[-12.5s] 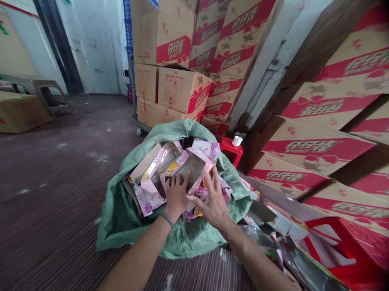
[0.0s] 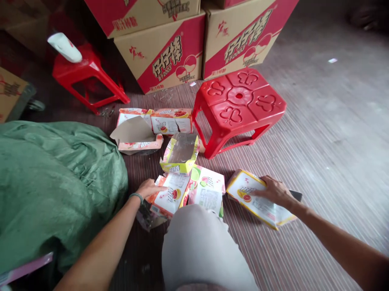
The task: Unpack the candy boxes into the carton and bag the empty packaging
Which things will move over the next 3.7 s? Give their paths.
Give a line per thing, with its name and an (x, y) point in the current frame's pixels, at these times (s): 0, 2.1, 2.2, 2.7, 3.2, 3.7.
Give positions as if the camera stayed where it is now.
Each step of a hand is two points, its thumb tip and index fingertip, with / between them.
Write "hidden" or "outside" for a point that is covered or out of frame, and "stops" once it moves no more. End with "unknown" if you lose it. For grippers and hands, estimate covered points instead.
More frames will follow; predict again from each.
green woven sack: (55, 190) (55, 190) (55, 190) (55, 190) (12, 264) outside
empty yellow and pink candy box: (260, 199) (64, 142) outside outside hidden hidden
right hand: (250, 192)/(257, 185) (42, 139)/(51, 121) unknown

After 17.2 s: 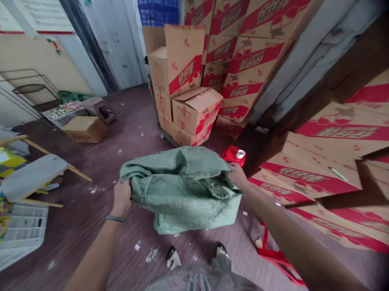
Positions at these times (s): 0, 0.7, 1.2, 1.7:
green woven sack: (185, 190) (195, 190) (179, 179) (175, 180)
left hand: (131, 178)/(134, 176) (196, 185)/(189, 177) (195, 170)/(188, 165) (180, 180)/(177, 177)
right hand: (223, 172)/(219, 173) (230, 191)/(228, 190) (195, 180)/(198, 176) (186, 188)/(189, 183)

